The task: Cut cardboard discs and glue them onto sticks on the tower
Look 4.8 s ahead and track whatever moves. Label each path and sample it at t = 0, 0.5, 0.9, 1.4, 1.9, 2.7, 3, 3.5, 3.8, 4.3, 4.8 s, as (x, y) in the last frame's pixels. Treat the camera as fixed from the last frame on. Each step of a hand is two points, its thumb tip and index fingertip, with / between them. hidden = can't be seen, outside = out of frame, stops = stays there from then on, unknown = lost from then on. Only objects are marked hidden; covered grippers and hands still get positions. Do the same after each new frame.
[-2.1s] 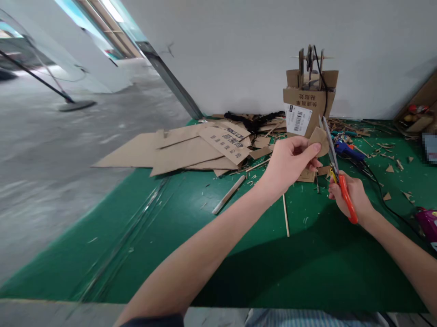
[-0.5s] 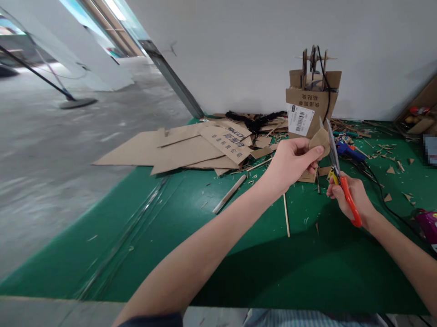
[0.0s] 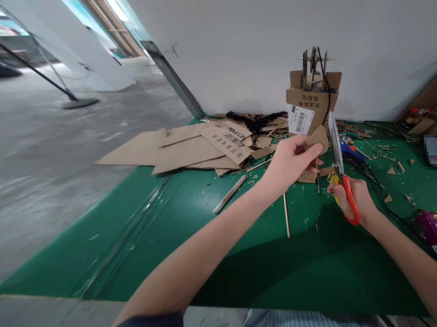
right hand: (331, 184)/(333, 196) (328, 190)/(323, 182) (330, 192)/(322, 182) (331, 190)/(325, 187) (334, 185)/(338, 198) (328, 191)/(322, 184) (330, 190)/(322, 185) (331, 180)/(338, 195) (327, 184)/(328, 188) (327, 189)/(325, 188) (326, 192)/(323, 185)

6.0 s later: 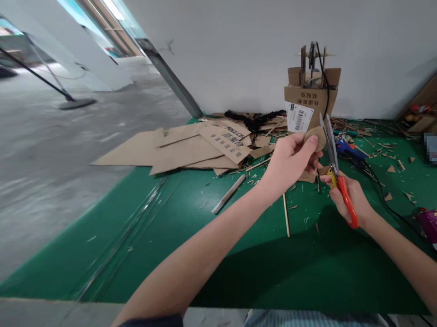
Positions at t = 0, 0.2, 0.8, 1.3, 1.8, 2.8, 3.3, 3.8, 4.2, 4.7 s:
orange-handled scissors: (336, 169) (336, 169) (336, 171) (338, 169) (336, 168) (336, 170) (347, 168) (339, 170) stops
round cardboard disc: (315, 140) (317, 142) (318, 143) (318, 144) (317, 143) (318, 145) stops
left hand: (320, 137)/(320, 151) (322, 139)/(319, 155) (321, 140)/(316, 157) (320, 142)/(316, 158) (322, 138)/(315, 157) (321, 143)/(315, 159) (326, 145)/(316, 162) (322, 143)/(315, 159) (321, 144)/(311, 157) (325, 145)/(314, 160)
right hand: (327, 188)/(323, 183) (327, 187)/(323, 185) (327, 183)/(329, 192) (330, 180)/(342, 194) (326, 186)/(325, 182) (325, 186)/(326, 185) (333, 180)/(341, 195) (327, 187)/(328, 184) (325, 187)/(327, 184) (330, 182)/(339, 197)

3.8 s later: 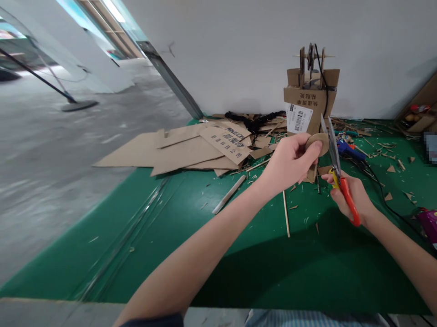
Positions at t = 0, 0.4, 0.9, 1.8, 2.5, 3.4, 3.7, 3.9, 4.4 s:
left hand: (321, 143)/(314, 160) (320, 144)/(310, 158) (324, 145)/(314, 160) (329, 143)/(311, 159) (331, 146)/(324, 160) (332, 144)/(322, 158) (333, 145)/(322, 162) (337, 146)/(322, 162) (330, 147)/(319, 161)
right hand: (326, 187)/(327, 184) (325, 188)/(327, 184) (329, 182)/(339, 197) (324, 187)/(326, 182) (327, 188)/(328, 189) (333, 195)/(327, 190) (332, 196)/(328, 191) (333, 195)/(331, 192) (333, 193)/(336, 193)

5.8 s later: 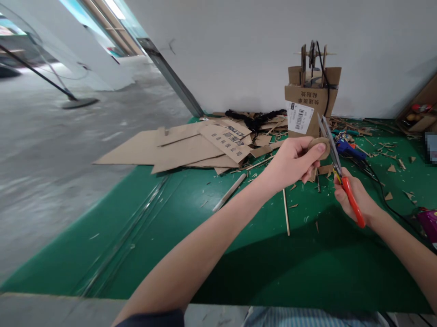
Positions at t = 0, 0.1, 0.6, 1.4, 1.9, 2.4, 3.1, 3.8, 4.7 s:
orange-handled scissors: (339, 170) (338, 170) (337, 171) (338, 170) (337, 170) (339, 171) (337, 172) (335, 172) (366, 155)
round cardboard disc: (319, 148) (318, 149) (317, 152) (317, 148) (317, 150) (320, 151) (314, 155) (310, 155) (313, 141)
left hand: (328, 145)/(316, 163) (328, 146)/(315, 164) (325, 151)/(311, 167) (329, 145)/(310, 165) (327, 148)/(311, 165) (329, 147)/(315, 166) (322, 155)/(310, 170) (320, 157)/(313, 171) (322, 150)/(322, 129)
right hand: (332, 189)/(335, 187) (331, 190)/(335, 187) (327, 191)/(331, 186) (328, 192)/(324, 180) (328, 194)/(327, 186) (331, 194)/(332, 188) (327, 192)/(332, 188) (327, 190)/(338, 185) (353, 159)/(353, 174)

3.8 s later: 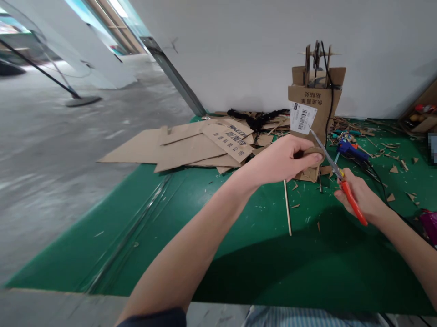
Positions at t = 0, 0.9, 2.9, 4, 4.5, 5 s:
orange-handled scissors: (338, 173) (369, 155) (372, 146) (359, 154) (347, 162) hidden
round cardboard disc: (314, 156) (317, 142) (314, 200) stops
small cardboard strip: (326, 170) (326, 170) (338, 163) (340, 166) (316, 131) (316, 127)
left hand: (323, 158)/(316, 172) (326, 151)/(326, 130) (317, 165)/(319, 157) (335, 175)/(327, 173) (312, 133)/(304, 136) (311, 131)/(302, 134)
right hand: (330, 191)/(340, 186) (356, 160)/(356, 174) (342, 163)/(357, 161) (332, 174)/(344, 170) (337, 175)/(337, 176) unknown

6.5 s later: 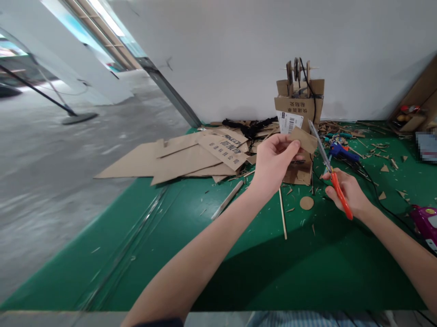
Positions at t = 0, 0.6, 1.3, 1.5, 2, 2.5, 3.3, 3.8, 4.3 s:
small cardboard strip: (302, 140) (304, 142) (302, 139) (301, 138) (303, 143) (306, 149) (313, 155) (311, 151) (312, 151)
left hand: (303, 141)/(298, 144) (302, 141)/(298, 145) (300, 140)/(292, 136) (299, 141)/(285, 133) (303, 144)/(290, 145) (311, 150)/(303, 147) (318, 156)/(308, 158) stops

